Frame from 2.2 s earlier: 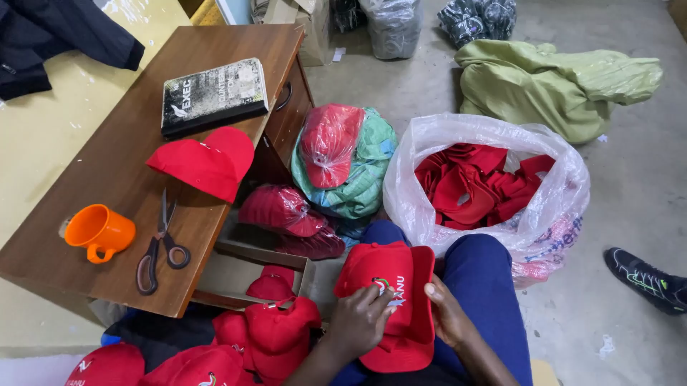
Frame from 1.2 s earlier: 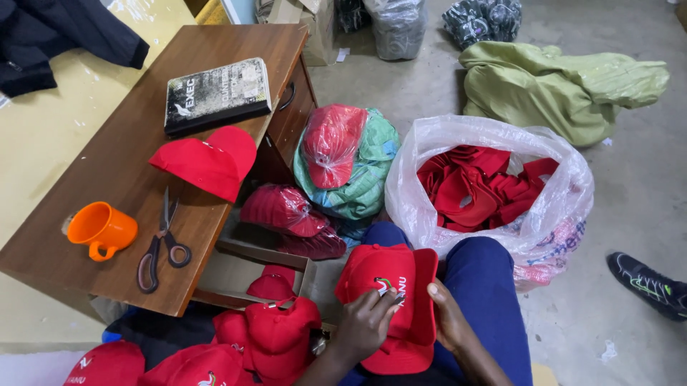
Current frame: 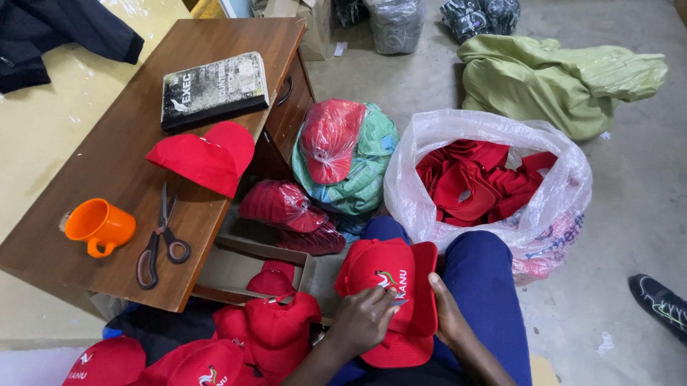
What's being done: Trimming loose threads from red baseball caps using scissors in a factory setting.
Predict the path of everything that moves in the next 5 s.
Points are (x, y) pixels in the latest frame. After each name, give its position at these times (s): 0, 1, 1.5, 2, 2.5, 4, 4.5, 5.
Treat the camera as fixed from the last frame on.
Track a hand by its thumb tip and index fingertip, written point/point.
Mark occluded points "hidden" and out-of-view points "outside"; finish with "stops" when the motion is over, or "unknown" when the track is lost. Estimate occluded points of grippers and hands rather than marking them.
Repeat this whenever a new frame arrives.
small purple thread snips: (396, 303) (383, 304) (374, 281) (310, 249) hidden hidden (365, 271) (355, 272)
red KANU baseball cap: (393, 284) (396, 288) (398, 288) (368, 275) (166, 385) (206, 331) stops
red KANU baseball cap: (397, 351) (397, 351) (397, 351) (397, 351) (375, 301) (414, 278) (415, 293) (423, 282)
left hand: (395, 308)/(397, 290) (401, 313)/(402, 289) (377, 279)/(383, 268) (319, 248)/(330, 235) (231, 319)/(239, 330) (361, 261)/(373, 258) (373, 262)/(382, 262) (365, 263)/(377, 265)
right hand: (428, 273)/(405, 269) (436, 272)/(408, 267) (444, 272)/(424, 266) (424, 310)/(405, 272) (403, 300)/(395, 294) (476, 301)/(441, 279) unknown

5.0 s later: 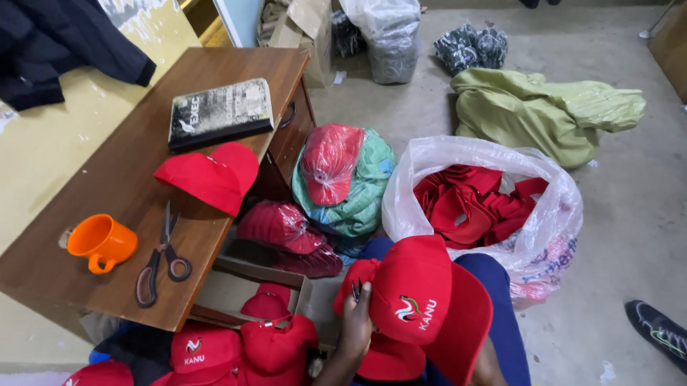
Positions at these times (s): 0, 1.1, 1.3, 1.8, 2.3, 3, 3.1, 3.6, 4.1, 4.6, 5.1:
small purple thread snips: (356, 292) (383, 306) (384, 303) (383, 305) (383, 308) (379, 309) (382, 305) (384, 302) (395, 311) stops
red KANU baseball cap: (427, 300) (414, 293) stops
left hand: (366, 283)/(378, 285) (383, 315)/(384, 292) (382, 313)/(386, 293) (380, 312)/(386, 294) (380, 312)/(386, 292) (383, 311)/(386, 289) (381, 309)/(385, 290) (383, 309)/(390, 291) (395, 318)/(398, 299) stops

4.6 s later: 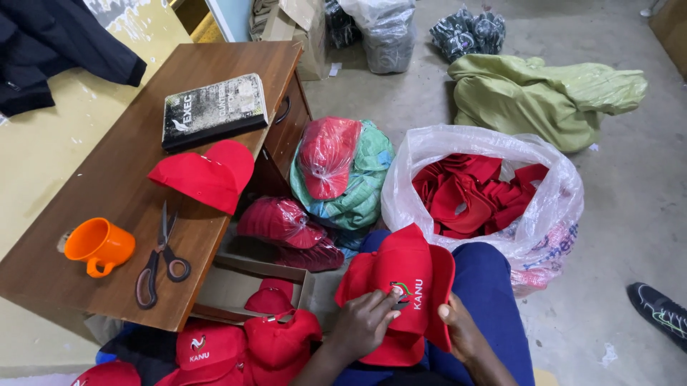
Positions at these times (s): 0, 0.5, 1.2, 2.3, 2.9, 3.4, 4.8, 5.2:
right hand: (440, 307)/(411, 277) (440, 304)/(411, 276) (444, 292)/(416, 282) (445, 305)/(414, 279) (438, 312)/(419, 282) (436, 316)/(417, 282) (437, 309)/(418, 284) (438, 306)/(416, 285)

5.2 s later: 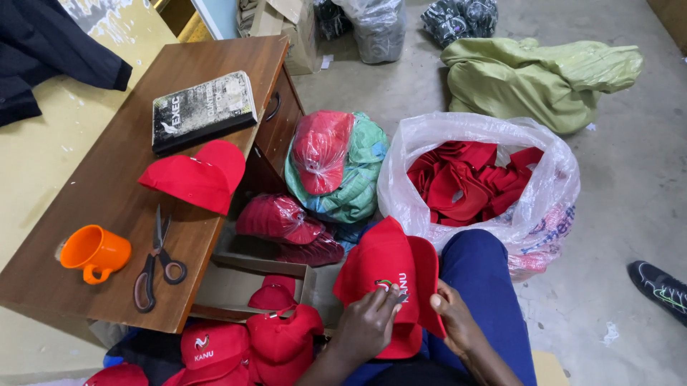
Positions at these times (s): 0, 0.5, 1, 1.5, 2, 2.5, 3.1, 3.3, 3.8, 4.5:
small purple thread snips: (398, 300) (398, 296) (397, 293) (399, 303) (403, 304) (402, 306) (400, 297) (381, 305) (377, 302) (372, 298)
red KANU baseball cap: (395, 277) (397, 276) (400, 278) (397, 280) (400, 283) (397, 289) (400, 289) (403, 288) (402, 289) (409, 285)
left hand: (397, 307)/(398, 285) (394, 304)/(398, 285) (394, 304)/(398, 283) (398, 312)/(399, 290) (403, 313)/(404, 292) (400, 315)/(400, 295) (396, 314)/(405, 295) (394, 306)/(394, 282) (375, 283)/(378, 261) (386, 299)/(371, 263)
right hand: (431, 297)/(410, 276) (434, 293)/(409, 273) (435, 284)/(411, 272) (436, 278)/(410, 271) (438, 277)/(409, 270) (437, 276)/(408, 270) (444, 275)/(412, 269) (450, 279)/(418, 271) (446, 275)/(420, 265) (459, 282)/(430, 268)

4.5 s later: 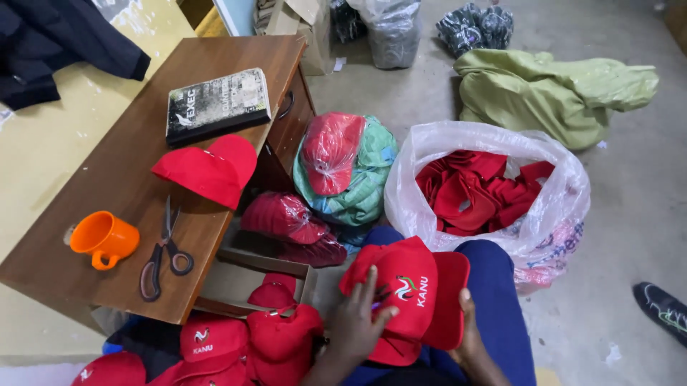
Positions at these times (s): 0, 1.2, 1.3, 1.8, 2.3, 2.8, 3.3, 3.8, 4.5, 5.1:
small purple thread snips: (377, 303) (394, 299) (392, 302) (389, 319) (362, 305) (341, 294) (324, 285) hidden hidden (349, 271)
red KANU baseball cap: (414, 292) (415, 294) (415, 294) (407, 297) (408, 297) (290, 325) (229, 359) stops
red KANU baseball cap: (394, 350) (394, 350) (394, 350) (394, 350) (394, 350) (394, 350) (394, 350) (377, 304) (390, 307) (419, 301)
left hand: (391, 305)/(376, 268) (389, 311)/(391, 288) (390, 311)/(391, 288) (402, 325)/(417, 312) (367, 280)/(371, 261) (290, 291)/(295, 284) (312, 298)/(321, 287) (365, 267)/(371, 256) (367, 264)/(374, 254) (355, 270)/(362, 265)
right hand: (464, 291)/(435, 276) (468, 289)/(437, 274) (467, 290)/(436, 276) (451, 302)/(413, 288) (463, 305)/(432, 286) (410, 332)/(398, 313) (404, 345)/(400, 323) (403, 353)/(398, 332) (419, 330)/(423, 307) (493, 298)/(435, 289)

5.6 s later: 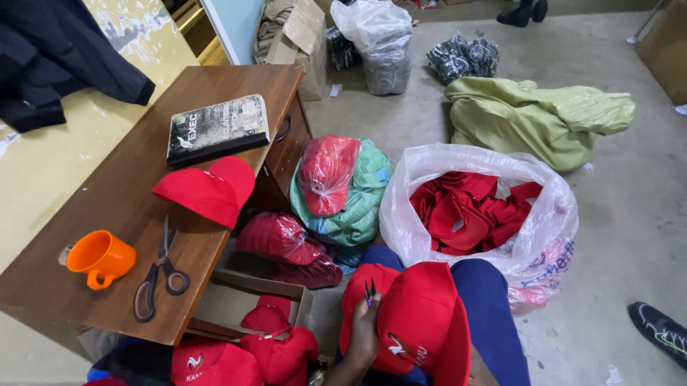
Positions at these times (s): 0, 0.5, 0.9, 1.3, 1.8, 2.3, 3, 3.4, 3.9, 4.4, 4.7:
small purple thread snips: (370, 294) (379, 314) (333, 300) (343, 296) (344, 300) (347, 296) (354, 290) (379, 310) (378, 307) stops
red KANU baseball cap: (423, 323) (408, 319) (407, 313) (411, 304) (406, 305) (396, 307) (437, 290) (397, 291) (399, 295) stops
left hand: (377, 294)/(384, 299) (394, 327)/(396, 302) (356, 301)/(352, 283) (366, 297)/(357, 280) (367, 303)/(363, 284) (372, 302)/(363, 285) (365, 291)/(366, 271) (383, 314)/(384, 292) (382, 309)/(380, 291) (375, 310)/(381, 296) (374, 311)/(380, 298)
right hand: (444, 333)/(437, 310) (414, 309)/(408, 297) (469, 281)/(470, 288) (377, 359)/(379, 308) (384, 338)/(388, 307) (428, 299)/(419, 290) (448, 322)/(440, 286) (421, 315)/(404, 287) (440, 301)/(401, 285) stops

